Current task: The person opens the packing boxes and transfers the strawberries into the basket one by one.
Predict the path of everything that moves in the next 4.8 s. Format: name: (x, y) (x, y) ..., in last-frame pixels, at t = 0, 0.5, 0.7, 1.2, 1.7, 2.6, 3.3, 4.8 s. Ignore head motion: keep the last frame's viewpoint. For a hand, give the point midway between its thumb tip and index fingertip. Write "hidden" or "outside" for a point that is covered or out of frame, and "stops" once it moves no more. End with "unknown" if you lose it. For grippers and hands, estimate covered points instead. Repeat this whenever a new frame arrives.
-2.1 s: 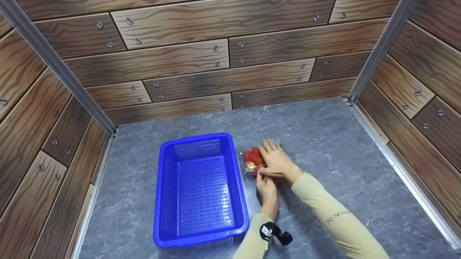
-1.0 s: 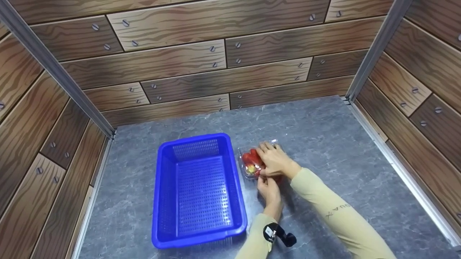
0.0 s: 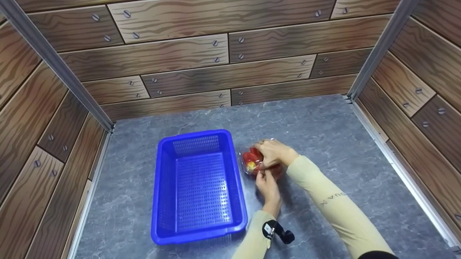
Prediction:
left hand: (275, 172) (274, 177) (274, 178) (274, 178) (275, 177) (274, 177) (285, 197) (171, 194)
right hand: (263, 160) (262, 153) (261, 149) (261, 137) (284, 125) (289, 146) (296, 153) (285, 169)

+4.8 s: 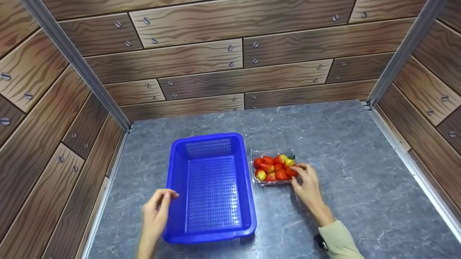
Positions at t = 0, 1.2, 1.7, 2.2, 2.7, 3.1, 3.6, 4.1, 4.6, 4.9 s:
round red strawberry: (291, 171) (292, 170) (289, 169) (287, 166) (275, 161) (256, 160) (230, 165) (220, 180) (222, 185) (221, 188)
right hand: (297, 175) (296, 171) (294, 171) (292, 168) (279, 163) (262, 163) (237, 168) (227, 182) (230, 186) (230, 190)

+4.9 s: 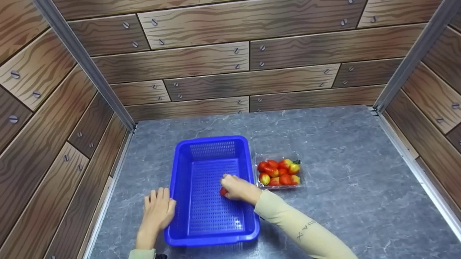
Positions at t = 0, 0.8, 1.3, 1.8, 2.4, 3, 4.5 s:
red strawberry with yellow end: (272, 172) (272, 172) (272, 172) (272, 172) (272, 171) (262, 155) (207, 175)
right hand: (233, 193) (231, 180) (250, 161) (275, 169) (277, 173) (268, 159) (217, 178)

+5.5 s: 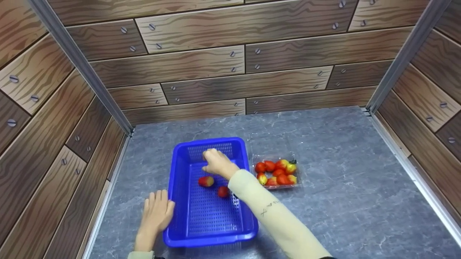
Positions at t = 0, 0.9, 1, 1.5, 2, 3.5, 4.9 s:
strawberry with green leaves: (291, 168) (291, 168) (291, 168) (291, 168) (290, 168) (273, 151) (228, 161)
right hand: (213, 167) (261, 150) (268, 151) (290, 162) (296, 170) (281, 155) (238, 163)

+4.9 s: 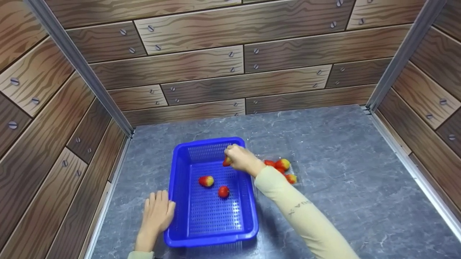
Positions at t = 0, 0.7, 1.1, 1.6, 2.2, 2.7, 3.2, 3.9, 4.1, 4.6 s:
strawberry with green leaves: (228, 160) (225, 170) (223, 177) (223, 178) (227, 179) stops
right hand: (238, 163) (234, 172) (232, 177) (232, 178) (233, 177) (232, 169) (242, 161) (270, 162) (274, 166) (280, 176)

